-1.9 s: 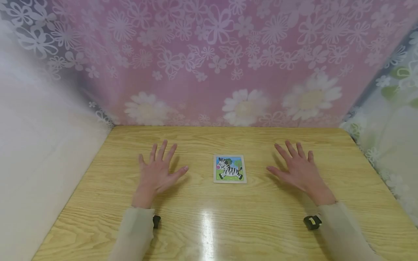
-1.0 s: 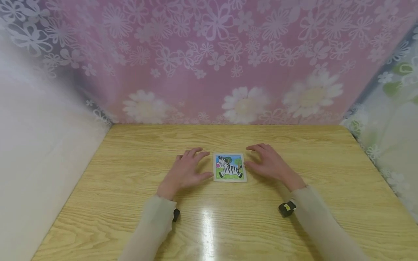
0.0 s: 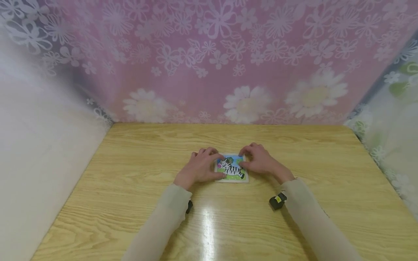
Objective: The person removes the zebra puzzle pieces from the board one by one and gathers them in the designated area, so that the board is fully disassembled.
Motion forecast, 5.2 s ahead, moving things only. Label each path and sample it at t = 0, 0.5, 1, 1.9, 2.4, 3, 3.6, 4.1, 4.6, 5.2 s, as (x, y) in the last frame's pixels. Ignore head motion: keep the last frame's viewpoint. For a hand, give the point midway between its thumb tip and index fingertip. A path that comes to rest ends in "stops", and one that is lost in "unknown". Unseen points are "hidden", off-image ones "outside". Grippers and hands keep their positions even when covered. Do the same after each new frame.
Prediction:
blue and green corner puzzle piece: (240, 159) (240, 159) (240, 159) (239, 160) (239, 160) (238, 159) (261, 150) stops
right hand: (244, 160) (245, 160) (245, 161) (245, 159) (245, 159) (247, 157) (267, 148) (270, 147) (269, 147) (253, 162)

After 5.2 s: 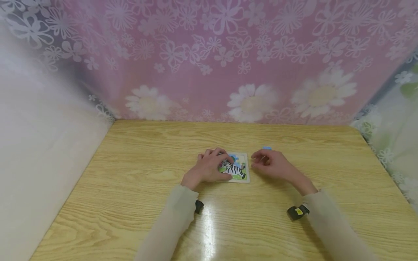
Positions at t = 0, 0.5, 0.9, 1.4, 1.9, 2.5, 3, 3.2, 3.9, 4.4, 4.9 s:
zebra tail puzzle piece: (242, 167) (242, 167) (242, 167) (242, 167) (241, 166) (242, 164) (264, 158) (273, 156) (279, 150) stops
right hand: (256, 162) (249, 167) (247, 168) (247, 167) (247, 164) (249, 162) (272, 155) (281, 153) (286, 148) (285, 148) (270, 158)

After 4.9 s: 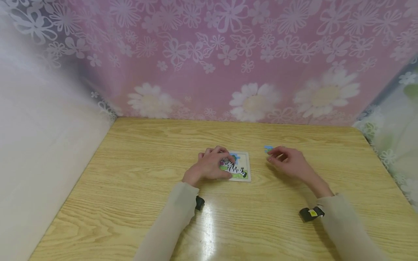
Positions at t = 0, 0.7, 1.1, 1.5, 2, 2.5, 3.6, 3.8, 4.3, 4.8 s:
zebra hind leg puzzle piece: (244, 173) (244, 173) (244, 173) (244, 173) (244, 173) (245, 171) (261, 166) (268, 164) (283, 156) (294, 150)
right hand: (272, 157) (252, 170) (248, 174) (247, 174) (247, 173) (248, 172) (267, 162) (273, 160) (289, 153) (300, 147)

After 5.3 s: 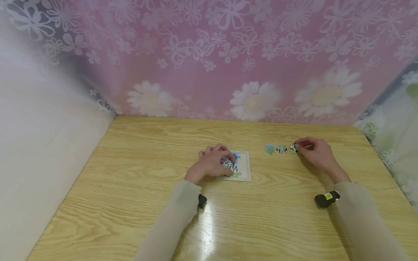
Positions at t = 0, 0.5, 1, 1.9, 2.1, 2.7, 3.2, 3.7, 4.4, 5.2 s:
sky and tree puzzle piece: (236, 155) (236, 155) (236, 155) (236, 155) (236, 155) (236, 155) (234, 157) (234, 156) (235, 155) (263, 155)
left hand: (238, 167) (239, 167) (237, 163) (233, 158) (233, 158) (234, 160) (234, 159) (234, 159) (232, 161) (230, 158)
right hand: (299, 145) (298, 146) (297, 145) (261, 152) (254, 154) (245, 157) (244, 157) (243, 155) (245, 154) (272, 154)

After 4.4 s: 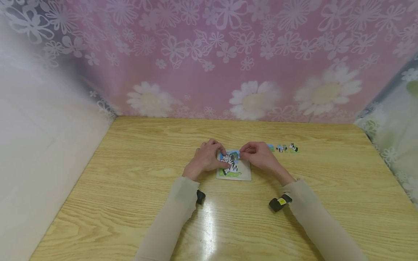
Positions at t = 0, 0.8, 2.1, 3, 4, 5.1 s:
sky and tree puzzle piece: (234, 155) (262, 154) (271, 158) hidden (272, 159) (272, 159)
right hand: (244, 153) (272, 153) (279, 157) (247, 160) (240, 164) (240, 163)

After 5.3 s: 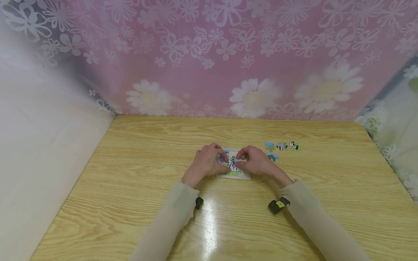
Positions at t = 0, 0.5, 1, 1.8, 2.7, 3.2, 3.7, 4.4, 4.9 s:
striped zebra body puzzle piece: (233, 163) (234, 163) (233, 163) (233, 162) (246, 157) (266, 157) (279, 157) (287, 157) (286, 156)
right hand: (240, 162) (240, 162) (240, 162) (240, 162) (253, 155) (274, 155) (288, 154) (293, 153) (292, 153)

